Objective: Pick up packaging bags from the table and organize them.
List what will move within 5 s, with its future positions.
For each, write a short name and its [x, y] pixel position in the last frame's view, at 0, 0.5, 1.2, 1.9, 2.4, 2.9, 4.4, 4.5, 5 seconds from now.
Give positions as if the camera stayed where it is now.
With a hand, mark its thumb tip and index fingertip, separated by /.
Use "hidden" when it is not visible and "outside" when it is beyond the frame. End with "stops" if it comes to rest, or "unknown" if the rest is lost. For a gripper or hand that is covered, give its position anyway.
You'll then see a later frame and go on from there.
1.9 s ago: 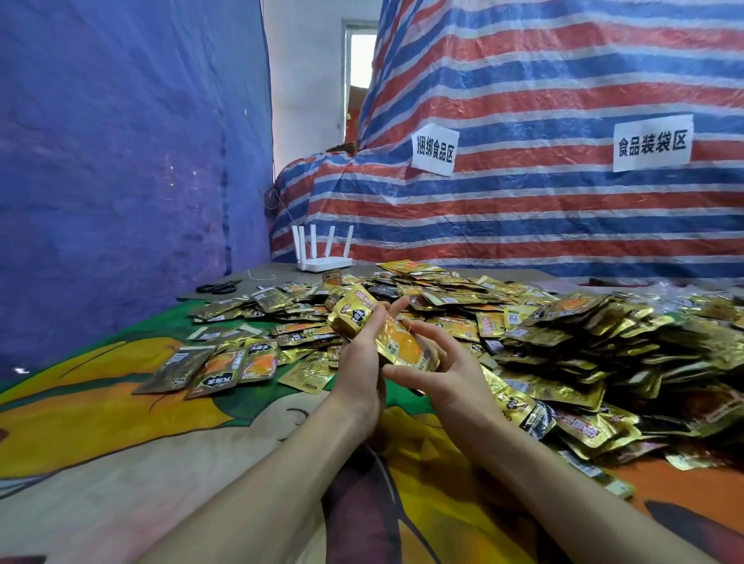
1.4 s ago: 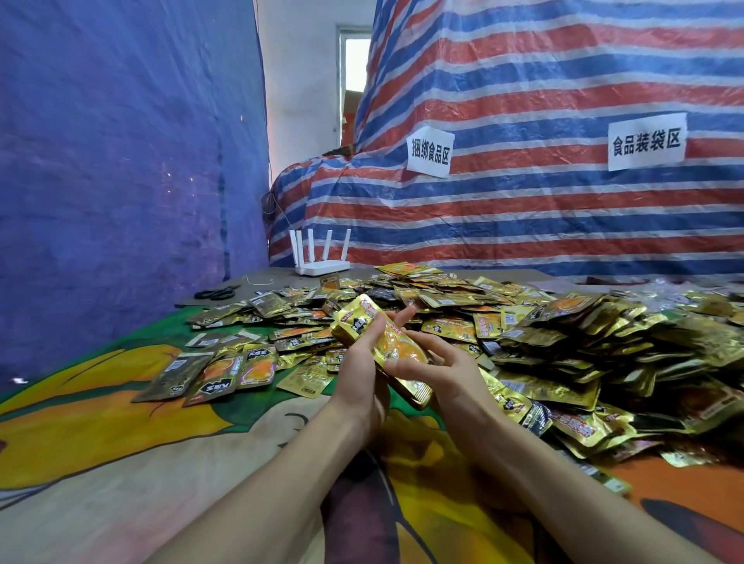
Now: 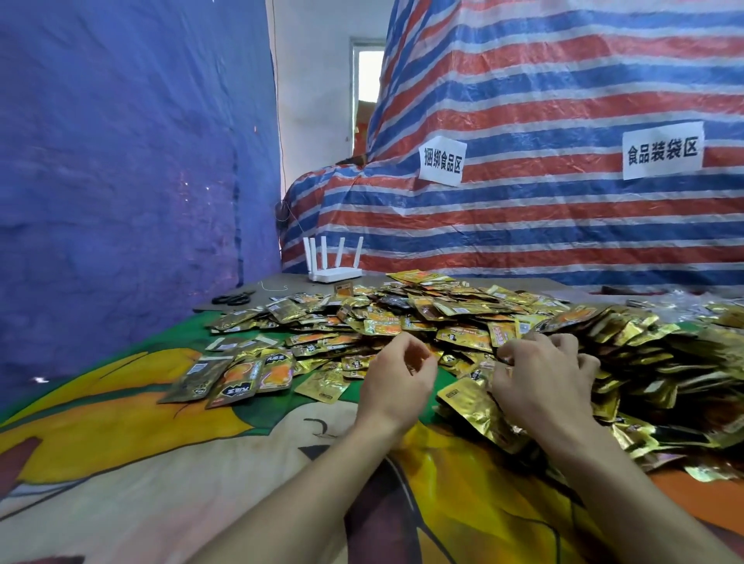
bundle of gold snack packets: hidden hidden [380, 357] [398, 289] [436, 346] [401, 335] [407, 352] [406, 354] [418, 357]
left hand: [435, 354]/[432, 362] [365, 402]/[313, 351] [318, 370]/[310, 384] [262, 350]/[271, 314] [303, 326]/[317, 313] [362, 327]/[361, 349] [416, 365]/[407, 330] [419, 373]/[413, 340] [436, 394]/[433, 346]
right hand: [500, 361]/[499, 351] [398, 372]/[392, 345] [385, 365]/[381, 364] [423, 287]/[408, 298] [450, 324]/[429, 337] [413, 322]/[389, 329] [413, 369]/[405, 336] [417, 366]/[405, 340] [417, 321]/[395, 328]

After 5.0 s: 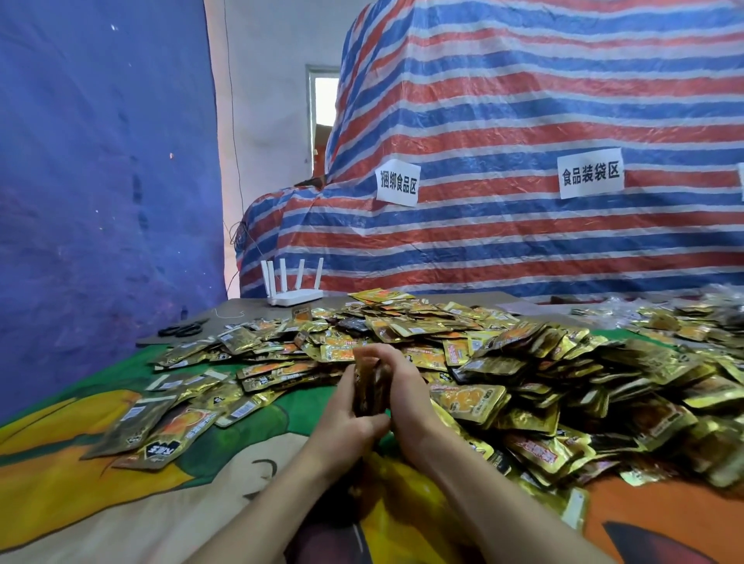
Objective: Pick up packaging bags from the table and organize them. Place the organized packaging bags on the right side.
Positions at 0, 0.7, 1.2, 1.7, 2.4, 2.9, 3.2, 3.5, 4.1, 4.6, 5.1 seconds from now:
bundle of gold snack packets: [371, 386] [389, 398] [395, 400] [395, 399] [395, 400] [396, 400] [396, 400] [397, 401] [379, 406] [344, 405] [347, 410]
yellow rubber band: hidden hidden hidden hidden hidden hidden hidden hidden [720, 417] [386, 372] [380, 373]
left hand: [390, 424]/[386, 373] [419, 425]/[409, 392] [420, 430]/[414, 397] [420, 430]/[414, 400] [421, 430]/[418, 402] [423, 432]/[420, 395] [421, 434]/[414, 397] [422, 432]/[415, 404] [412, 427]/[409, 406] [365, 391]/[378, 369] [373, 397]/[383, 378]
right hand: [369, 349]/[346, 358] [550, 376]/[554, 381] outside outside outside outside outside outside [719, 421]/outside [391, 369]/[391, 390] [383, 369]/[380, 372]

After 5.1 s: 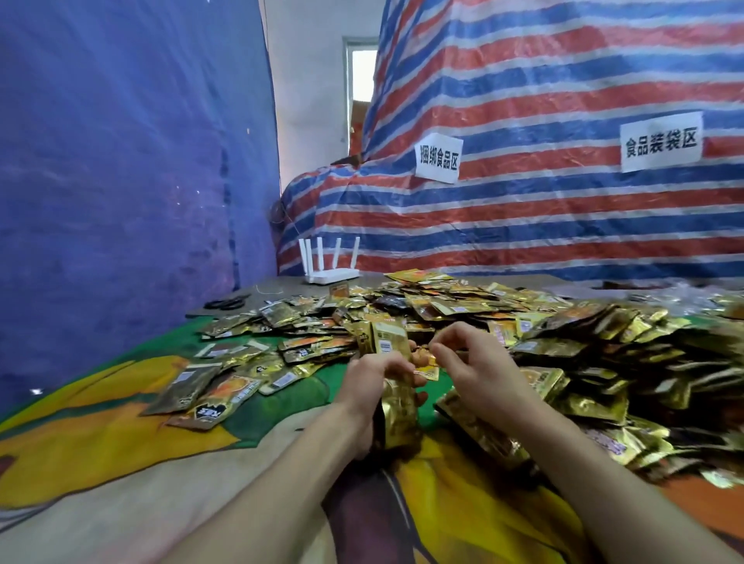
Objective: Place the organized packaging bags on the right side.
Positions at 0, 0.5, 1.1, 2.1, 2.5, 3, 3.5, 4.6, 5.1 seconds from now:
bundle of gold snack packets: [391, 384] [391, 388] [396, 392] [393, 389] [356, 356] [369, 348] [390, 352] [454, 329] [454, 341]
yellow rubber band: [425, 348] [426, 354] [433, 350] [433, 338] [397, 361] hidden hidden hidden hidden
left hand: [418, 373]/[429, 354] [413, 374]/[428, 358] [418, 385]/[444, 372] [413, 368]/[447, 358] [358, 319]/[333, 316] [348, 317]/[344, 328] [381, 325]/[397, 331] [395, 352]/[394, 344] [281, 369]/[249, 340]
right hand: [429, 344]/[425, 348] [433, 351]/[429, 351] [435, 348]/[437, 340] [445, 341]/[426, 314] [408, 367]/[410, 348] [362, 377]/[379, 339] [372, 374]/[396, 338] [453, 343]/[462, 338] [392, 349]/[389, 317]

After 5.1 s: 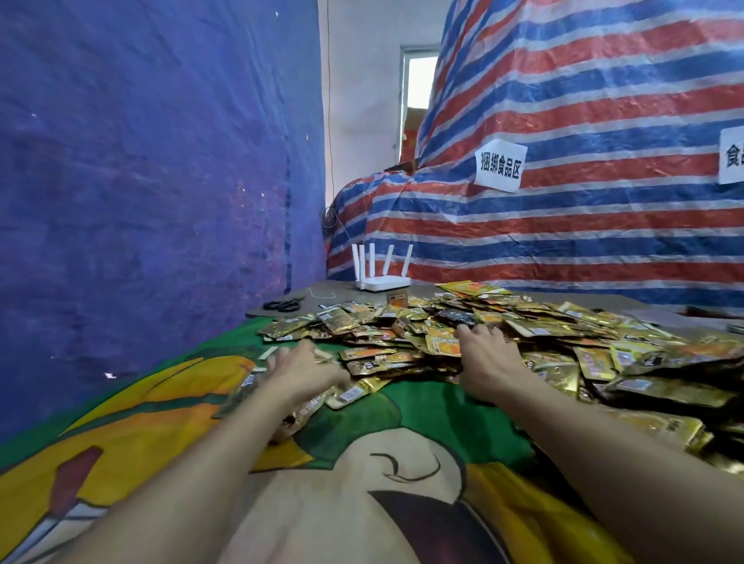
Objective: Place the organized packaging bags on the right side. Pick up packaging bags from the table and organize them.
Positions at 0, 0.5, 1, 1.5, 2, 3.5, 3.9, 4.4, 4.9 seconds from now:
bundle of gold snack packets: [542, 369] [542, 382] [542, 396] stops
bundle of gold and orange snack packets: [444, 342] [445, 340] [494, 303] [563, 381] [545, 397] [550, 408] [551, 421] [509, 422] [514, 425]
left hand: [350, 382]/[316, 348] [316, 397]/[298, 399] [312, 359]/[309, 348] [433, 339]/[454, 365] [476, 345]/[480, 375] [576, 464]/[574, 413] [595, 454]/[574, 414] [526, 435]/[536, 392] [542, 439]/[540, 393]
right hand: [466, 370]/[462, 335] [474, 349]/[463, 350] [514, 277]/[501, 287] [604, 327]/[563, 369] [550, 364]/[538, 376] [672, 444]/[648, 383] outside outside outside

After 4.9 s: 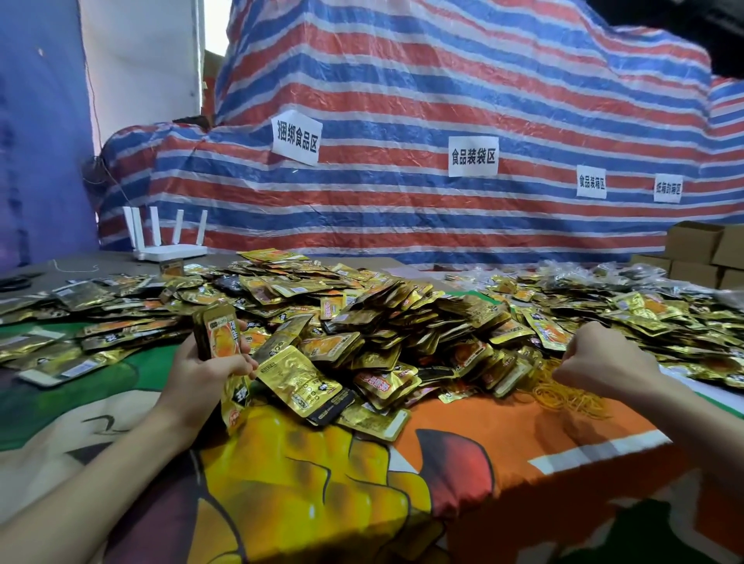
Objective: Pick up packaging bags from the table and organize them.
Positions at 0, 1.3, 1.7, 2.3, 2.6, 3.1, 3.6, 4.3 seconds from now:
bundle of gold and orange snack packets: [226, 361] [219, 363] [200, 359] [206, 358] [150, 335] [171, 320] [189, 332] [305, 327]
yellow rubber band: [556, 372] [239, 335] [243, 341] [271, 318] [213, 339] hidden hidden hidden
left hand: [252, 367]/[253, 332] [236, 364]/[243, 332] [220, 354]/[227, 329] [226, 358]/[242, 343] [179, 317]/[191, 318] [181, 302]/[207, 287] [202, 308]/[237, 293] [243, 328]/[239, 335]
right hand: [564, 377]/[573, 378] [241, 340]/[240, 332] [259, 354]/[249, 349] [257, 312]/[252, 280] [207, 337]/[224, 298] [167, 370]/[195, 309] [194, 343]/[210, 323] [305, 312]/[310, 313]

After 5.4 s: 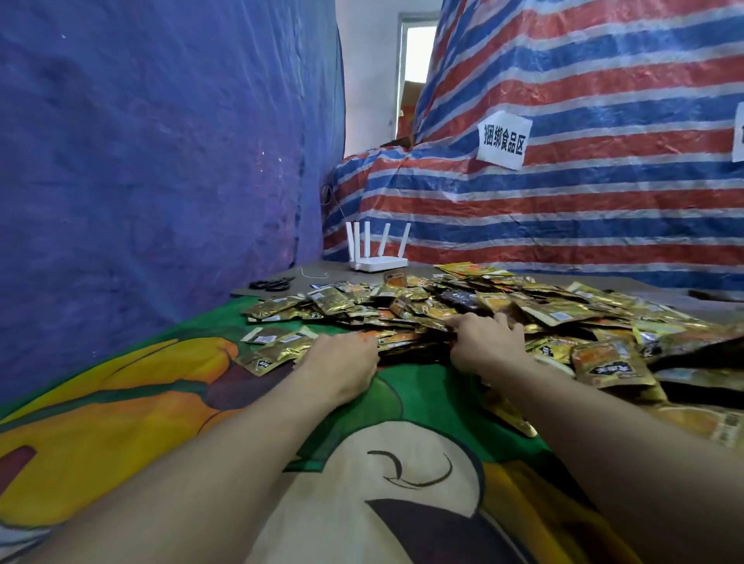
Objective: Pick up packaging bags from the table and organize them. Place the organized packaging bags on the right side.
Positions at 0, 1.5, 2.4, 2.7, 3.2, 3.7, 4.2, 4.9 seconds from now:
stack of gold snack packets: hidden [533, 388] [534, 369] [521, 368] [512, 359] [527, 386] [620, 402] [597, 421]
left hand: [379, 353]/[367, 342] [445, 311]/[449, 347] [475, 320]/[436, 348] [511, 324]/[470, 330] [548, 363]/[494, 322] [573, 434]/[563, 395] [703, 457]/[652, 407] [632, 448]/[649, 424]
right hand: [458, 345]/[448, 325] [548, 329]/[519, 358] [569, 314]/[562, 325] [570, 319]/[559, 307] [545, 325]/[507, 338] [560, 321]/[518, 333] outside outside

